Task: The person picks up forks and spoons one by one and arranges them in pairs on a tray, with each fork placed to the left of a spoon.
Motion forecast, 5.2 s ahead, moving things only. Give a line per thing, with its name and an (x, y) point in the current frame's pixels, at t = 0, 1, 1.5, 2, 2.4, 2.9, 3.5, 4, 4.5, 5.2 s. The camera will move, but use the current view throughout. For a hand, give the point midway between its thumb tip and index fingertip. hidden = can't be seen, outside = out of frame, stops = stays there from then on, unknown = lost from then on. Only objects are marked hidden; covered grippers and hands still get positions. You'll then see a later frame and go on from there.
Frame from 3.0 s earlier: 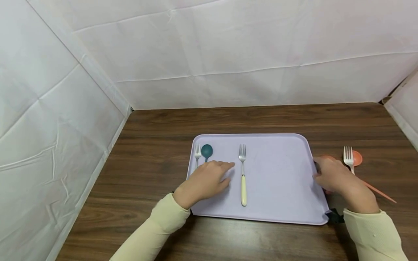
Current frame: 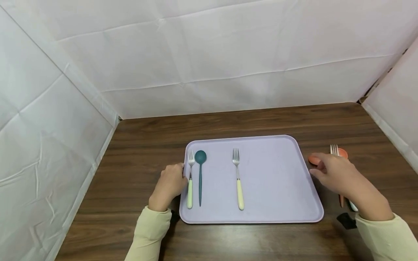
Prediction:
orange plastic spoon: (345, 178) (346, 176) (346, 178) (344, 172) (339, 171) (331, 174) (323, 174) (313, 175) (306, 176) (294, 175)

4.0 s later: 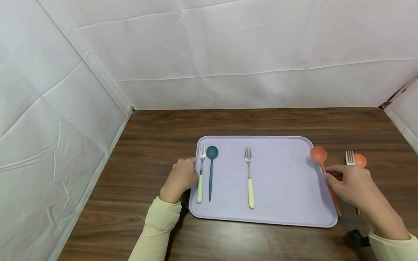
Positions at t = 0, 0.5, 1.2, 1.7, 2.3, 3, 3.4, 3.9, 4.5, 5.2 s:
orange plastic spoon: (328, 180) (320, 180) (308, 178) (303, 180) (297, 180) (288, 182) (282, 183) (277, 185) (275, 184) (267, 180)
right hand: (322, 171) (315, 171) (303, 170) (297, 171) (291, 170) (283, 173) (278, 174) (272, 175) (274, 183) (266, 184)

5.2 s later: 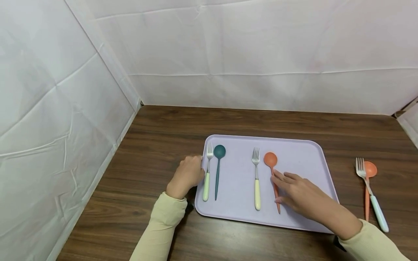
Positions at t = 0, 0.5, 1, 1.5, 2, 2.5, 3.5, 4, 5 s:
right hand: (273, 186) (270, 183) (276, 184) (284, 185) (289, 185) (294, 186) (311, 185) (320, 186) (337, 184)

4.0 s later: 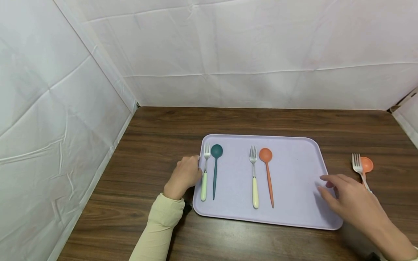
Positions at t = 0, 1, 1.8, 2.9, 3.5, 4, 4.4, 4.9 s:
fork with light blue handle: (368, 188) (368, 188) (368, 188) (368, 190) (362, 187) (357, 186) (350, 184) (338, 184)
right hand: (317, 183) (334, 181) (352, 182) (364, 192) (359, 189) (355, 187) (347, 185) (335, 185)

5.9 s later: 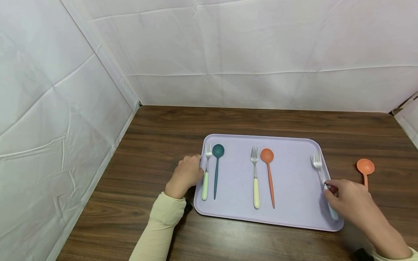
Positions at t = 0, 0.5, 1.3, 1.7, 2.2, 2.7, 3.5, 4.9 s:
fork with light blue handle: (325, 186) (317, 186) (309, 185) stops
right hand: (323, 186) (315, 187) (307, 186) (307, 186) (316, 184) (323, 183) (337, 184) (363, 194)

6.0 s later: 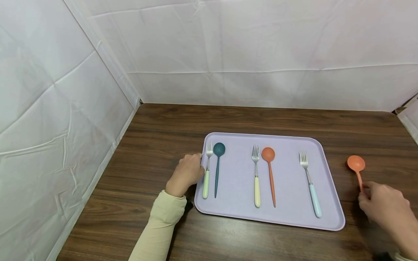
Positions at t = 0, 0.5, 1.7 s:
orange plastic spoon: (361, 187) (356, 186) (338, 182)
right hand: (360, 188) (355, 187) (337, 181)

